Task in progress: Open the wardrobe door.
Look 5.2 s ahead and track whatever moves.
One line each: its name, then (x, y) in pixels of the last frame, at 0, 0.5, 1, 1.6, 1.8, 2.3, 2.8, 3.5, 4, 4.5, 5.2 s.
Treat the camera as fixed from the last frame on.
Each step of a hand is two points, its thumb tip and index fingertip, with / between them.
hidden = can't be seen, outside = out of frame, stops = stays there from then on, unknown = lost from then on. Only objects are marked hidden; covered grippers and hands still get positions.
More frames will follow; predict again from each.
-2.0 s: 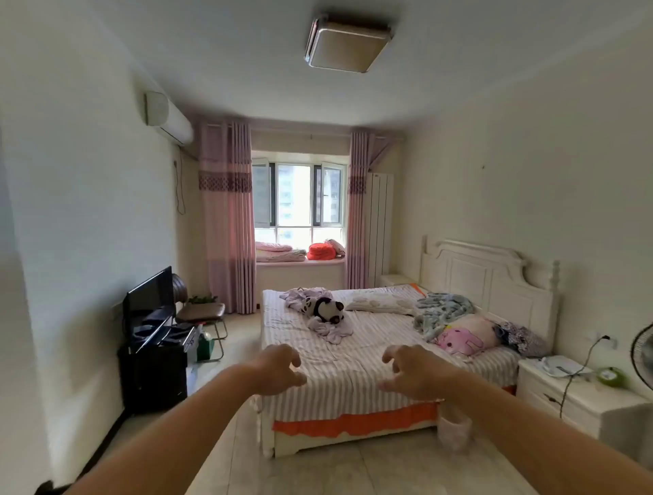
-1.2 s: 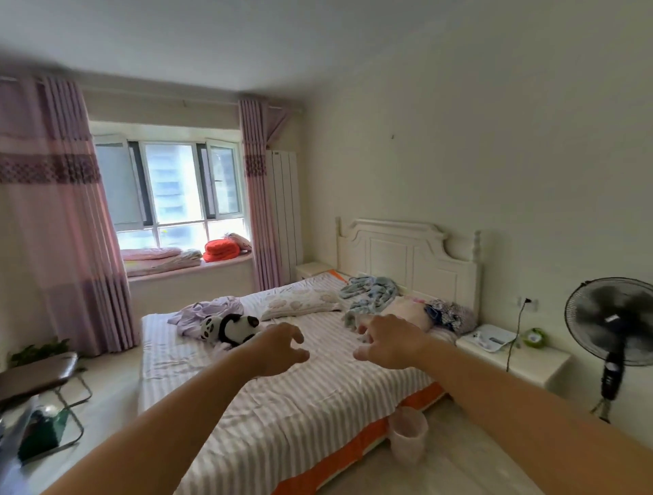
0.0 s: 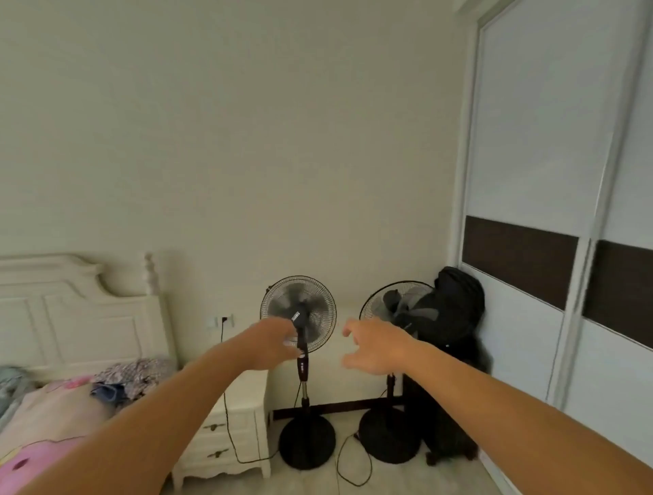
white sliding wardrobe door with brown band: (624, 255) (624, 255) (624, 255) (624, 255) (624, 255) outside outside outside outside (647, 195) (626, 190)
left hand: (300, 349)/(296, 338) (430, 303)/(428, 291) (513, 289)/(522, 275) outside outside outside outside outside outside outside (642, 264)/(637, 224)
right hand: (340, 358)/(341, 331) (456, 308)/(463, 294) (534, 294)/(549, 286) outside outside outside outside outside outside outside (640, 232)/(650, 231)

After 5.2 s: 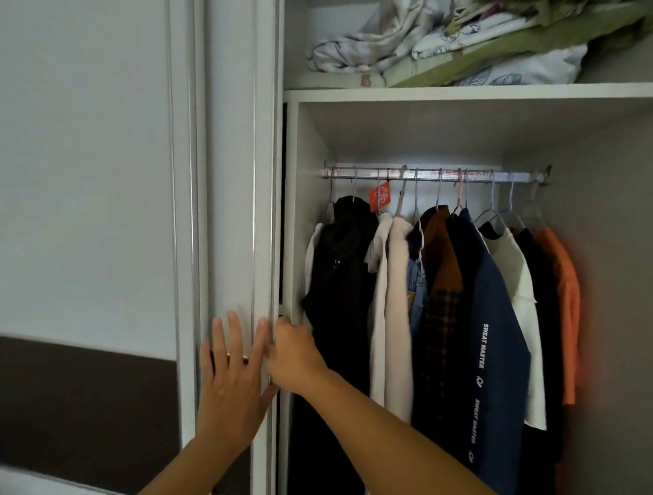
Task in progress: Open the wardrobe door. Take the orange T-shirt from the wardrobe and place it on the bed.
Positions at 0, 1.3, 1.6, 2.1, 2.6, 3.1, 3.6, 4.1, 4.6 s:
white sliding wardrobe door with brown band: (243, 276) (210, 272) (210, 272) hidden hidden hidden hidden hidden hidden
orange T-shirt on a plastic hanger: (568, 327) (568, 327) (568, 327) (568, 327) (568, 327) (557, 329) (581, 334) outside outside
left hand: (277, 392)/(257, 324) (226, 399)/(234, 335) (321, 361)/(321, 336) (424, 324)/(418, 301) (543, 298)/(523, 294) (536, 299)/(519, 292) (543, 294)/(532, 273) (566, 291)/(561, 249) outside
right hand: (265, 340)/(273, 331) (263, 362)/(265, 336) (341, 364)/(340, 336) (496, 340)/(499, 313) (571, 252)/(582, 249) (537, 251)/(539, 243) (591, 235)/(592, 228) outside unknown

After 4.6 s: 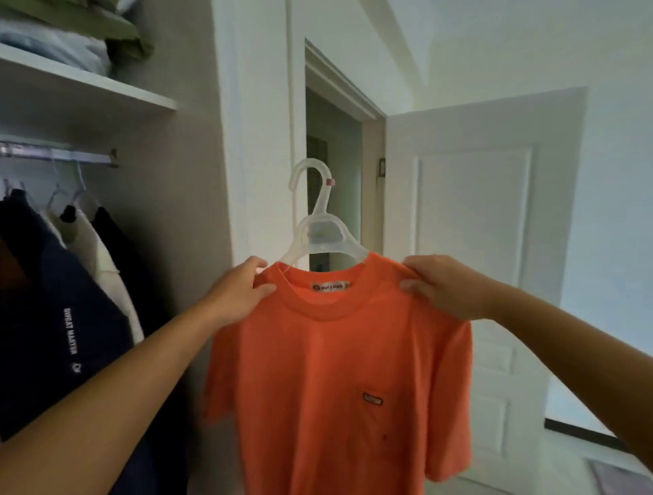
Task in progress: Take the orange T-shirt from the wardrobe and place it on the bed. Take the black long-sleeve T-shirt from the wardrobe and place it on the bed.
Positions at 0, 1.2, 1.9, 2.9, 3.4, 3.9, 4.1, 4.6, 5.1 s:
left hand: (275, 284)/(273, 269) outside unknown

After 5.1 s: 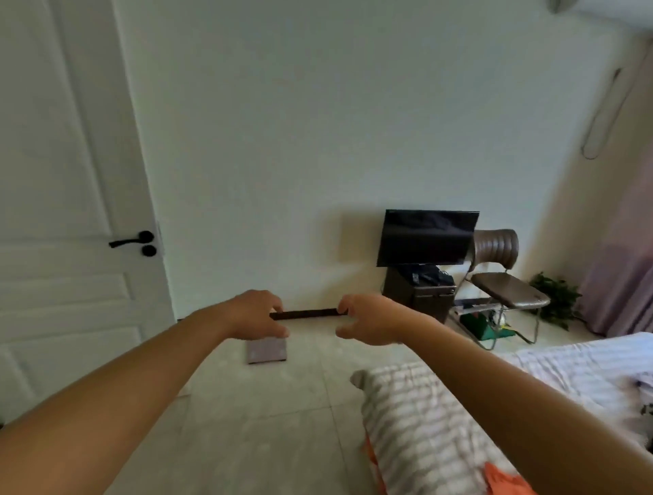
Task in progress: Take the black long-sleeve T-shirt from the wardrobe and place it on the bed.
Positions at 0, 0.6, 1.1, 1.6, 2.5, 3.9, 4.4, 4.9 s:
left hand: (290, 332)/(283, 308) outside unknown
right hand: (335, 329)/(337, 307) outside outside unknown

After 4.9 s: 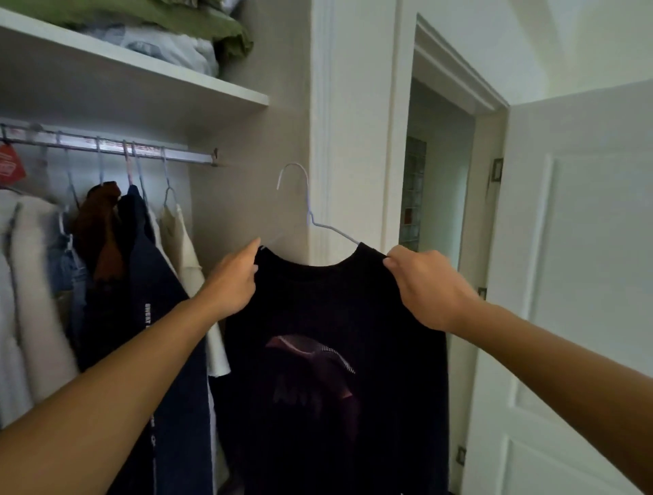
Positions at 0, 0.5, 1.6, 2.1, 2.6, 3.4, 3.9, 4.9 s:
black long-sleeve T-shirt on a wire hanger: (332, 388) (458, 476) hidden hidden hidden hidden hidden hidden
left hand: (250, 269)/(260, 236) (390, 304)/(391, 315) unknown
right hand: (388, 258)/(398, 276) (609, 348)/(616, 367) unknown

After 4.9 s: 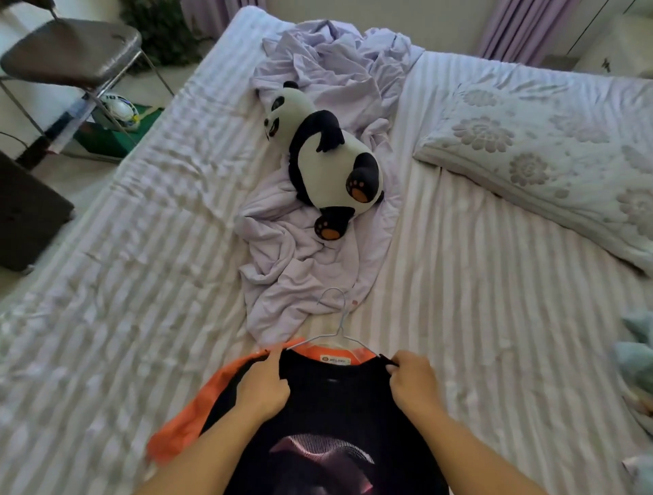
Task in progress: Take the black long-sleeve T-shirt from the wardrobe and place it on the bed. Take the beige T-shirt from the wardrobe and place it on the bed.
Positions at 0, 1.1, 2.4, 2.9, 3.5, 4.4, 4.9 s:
black long-sleeve T-shirt on a wire hanger: (329, 439) (280, 480) (280, 480) hidden hidden hidden hidden
left hand: (280, 380)/(282, 335) (187, 447)/(190, 351) unknown
right hand: (396, 365)/(395, 377) (318, 462)/(342, 353) unknown

